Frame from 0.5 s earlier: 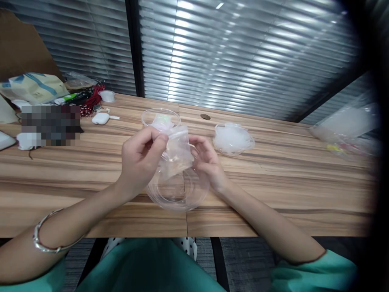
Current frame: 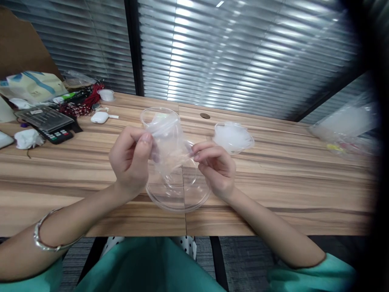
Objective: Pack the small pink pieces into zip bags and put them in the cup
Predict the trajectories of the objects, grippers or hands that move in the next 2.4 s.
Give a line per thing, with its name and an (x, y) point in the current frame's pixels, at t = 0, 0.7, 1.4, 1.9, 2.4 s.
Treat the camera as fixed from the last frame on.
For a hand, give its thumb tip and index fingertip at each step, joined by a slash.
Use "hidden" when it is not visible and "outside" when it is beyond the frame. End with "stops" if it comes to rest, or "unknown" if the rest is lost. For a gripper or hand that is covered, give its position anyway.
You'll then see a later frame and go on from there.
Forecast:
small clear zip bag with pink pieces: (168, 144) (157, 126) (157, 120) stops
large empty clear plastic bowl: (178, 178) (176, 163) (174, 164) (175, 164) (187, 152)
left hand: (148, 136)/(154, 149) (145, 118)/(142, 130) (153, 122)/(155, 119) (161, 128)/(152, 112) (173, 138)/(180, 129)
right hand: (200, 167)/(196, 163) (196, 161)/(196, 138) (188, 167)/(189, 147) (186, 159)/(190, 145) (205, 142)/(209, 134)

